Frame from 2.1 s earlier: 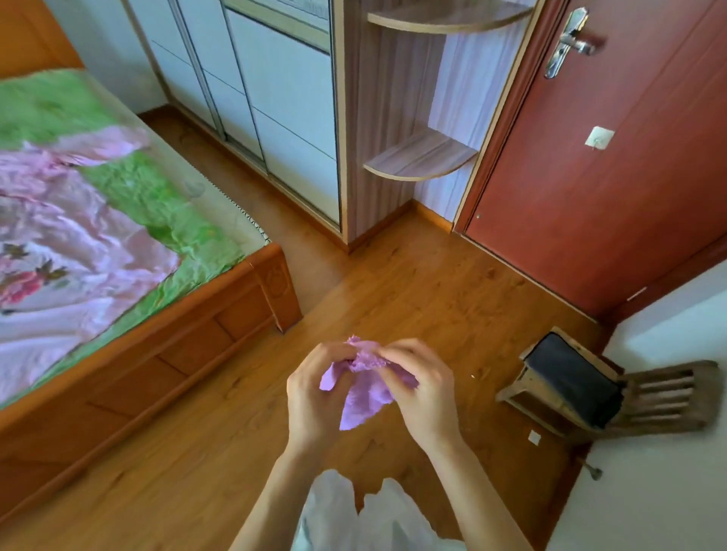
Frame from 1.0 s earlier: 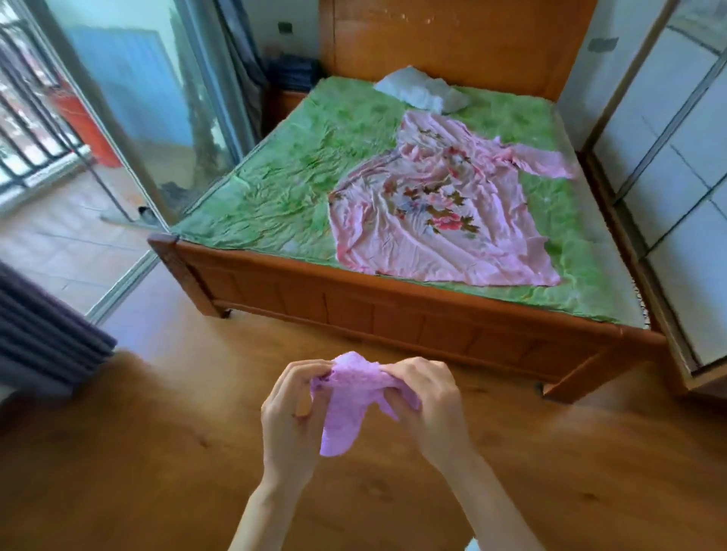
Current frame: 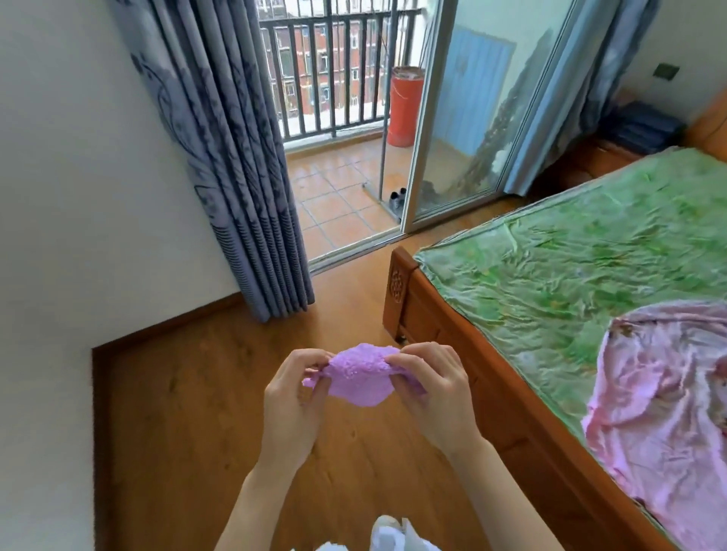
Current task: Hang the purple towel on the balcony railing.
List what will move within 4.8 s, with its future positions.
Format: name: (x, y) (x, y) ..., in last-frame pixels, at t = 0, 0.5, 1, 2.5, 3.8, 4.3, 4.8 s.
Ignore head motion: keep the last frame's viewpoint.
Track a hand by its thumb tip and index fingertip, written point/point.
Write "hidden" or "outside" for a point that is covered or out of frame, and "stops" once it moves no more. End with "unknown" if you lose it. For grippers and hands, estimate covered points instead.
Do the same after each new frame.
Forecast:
purple towel: (362, 374) (320, 264) (294, 175) (333, 70) (329, 6) outside outside
left hand: (341, 371)/(334, 355) (308, 246)/(303, 231) (284, 168)/(282, 154) (321, 70)/(323, 60) outside outside outside
right hand: (394, 364)/(392, 354) (344, 241)/(344, 236) (316, 167)/(316, 167) (345, 71)/(343, 68) (337, 1)/outside outside outside

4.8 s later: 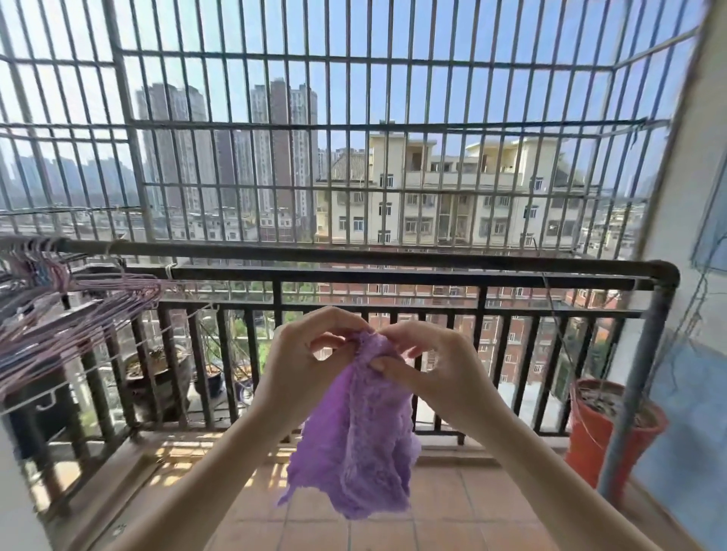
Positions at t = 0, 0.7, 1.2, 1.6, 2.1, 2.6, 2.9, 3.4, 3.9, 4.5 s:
purple towel: (359, 429) (337, 395) (373, 391) (340, 393) (366, 357) (372, 340) (352, 308) (360, 325) (367, 334) (366, 279)
left hand: (352, 349)/(370, 330) (334, 325)/(342, 304) (369, 295)/(384, 295) (375, 255)/(391, 259) (356, 244)/(361, 257) (344, 219)/(356, 234) (326, 197)/(342, 198) (299, 246)/(309, 244) (288, 262)/(314, 258) (282, 218)/(286, 207)
right hand: (368, 361)/(365, 342) (352, 291)/(343, 280) (355, 266)/(346, 252) (374, 300)/(379, 274) (410, 301)/(400, 316) (395, 303)/(404, 303) (407, 320)/(432, 328) (425, 276)/(417, 270) (431, 264)/(425, 260) (417, 192)/(417, 186)

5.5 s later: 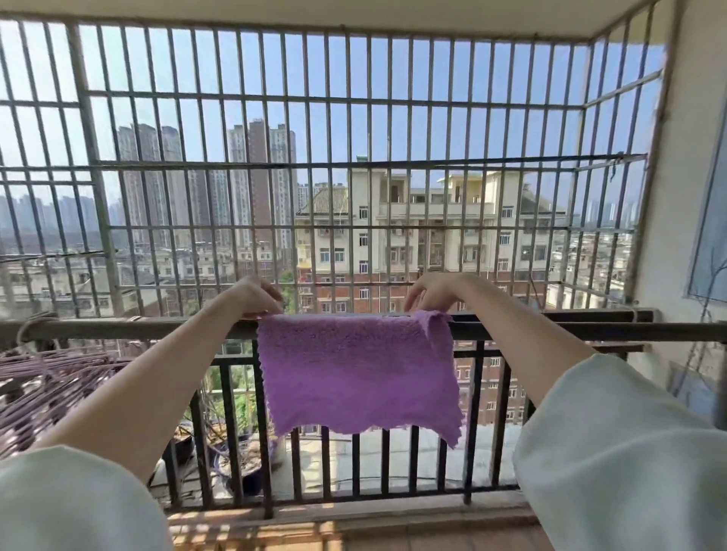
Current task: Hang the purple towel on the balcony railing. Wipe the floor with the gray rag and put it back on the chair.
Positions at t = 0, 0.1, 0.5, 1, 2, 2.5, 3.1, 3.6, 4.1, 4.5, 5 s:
purple towel: (359, 373) (357, 376) (357, 376) (355, 379) (363, 351) (363, 367) (371, 373) (371, 373) (371, 373) (371, 373) hidden
left hand: (280, 313)/(283, 304) (284, 299)/(288, 293) (265, 315)/(272, 309) (278, 354)/(261, 342) (254, 308)/(250, 309) (254, 315)/(248, 313) (303, 354)/(313, 347) outside outside unknown
right hand: (418, 316)/(402, 314) (413, 309)/(406, 306) (427, 300)/(431, 294) (436, 349)/(441, 336) (463, 290)/(465, 286) (465, 307)/(468, 304) (481, 346)/(473, 339) outside outside outside unknown

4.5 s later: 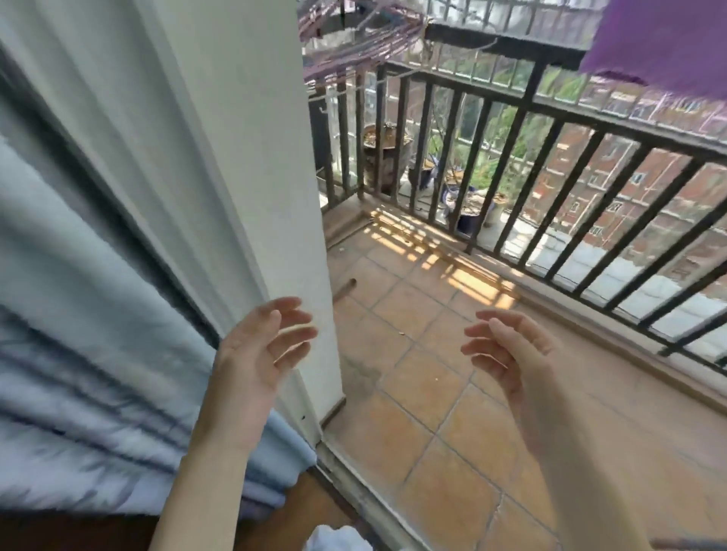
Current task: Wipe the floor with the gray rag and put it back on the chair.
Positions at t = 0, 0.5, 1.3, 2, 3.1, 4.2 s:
left hand: (282, 317)/(301, 300) outside unknown
right hand: (485, 324)/(470, 320) (82, 462)/(74, 461) outside unknown

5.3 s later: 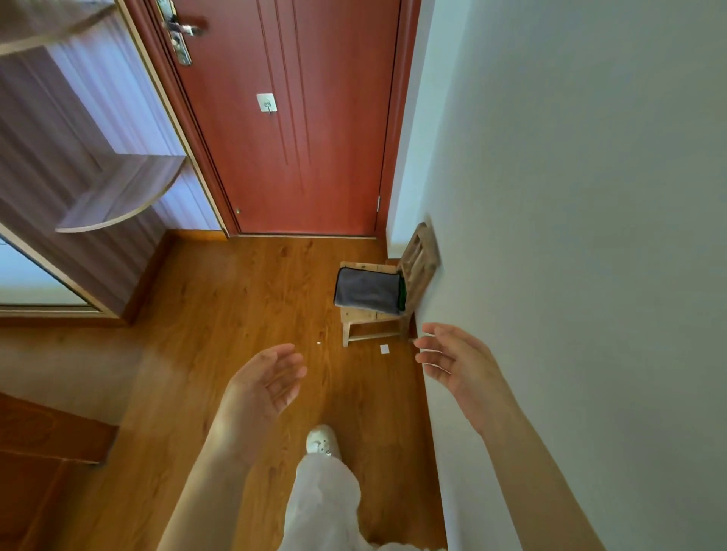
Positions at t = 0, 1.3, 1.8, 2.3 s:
left hand: (273, 352)/(296, 348) (320, 196)/(326, 193) (326, 262)/(330, 259) (340, 290)/(334, 291)
right hand: (433, 330)/(419, 328) (391, 205)/(385, 206) (386, 267)/(383, 265) (374, 293)/(376, 281)

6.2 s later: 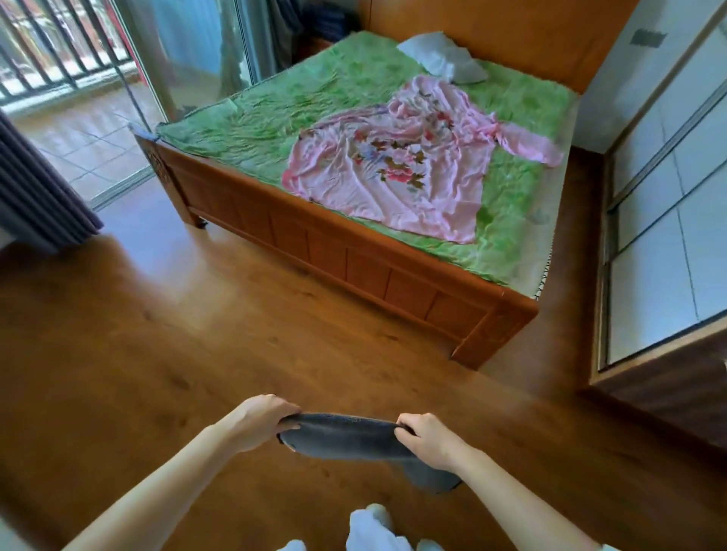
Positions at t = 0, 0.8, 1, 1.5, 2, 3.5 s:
gray rag with black trim: (361, 441) (361, 377) (355, 366) (385, 398) (410, 401) (387, 433)
left hand: (298, 413)/(296, 413) (322, 346)/(317, 350) (326, 335)/(323, 339) (368, 364)/(366, 366) (387, 379)/(390, 377) (373, 436)/(381, 422)
right hand: (392, 426)/(394, 438) (391, 374)/(394, 386) (382, 373)/(383, 383) (409, 400)/(411, 400) (423, 409)/(426, 410) (382, 441)/(390, 432)

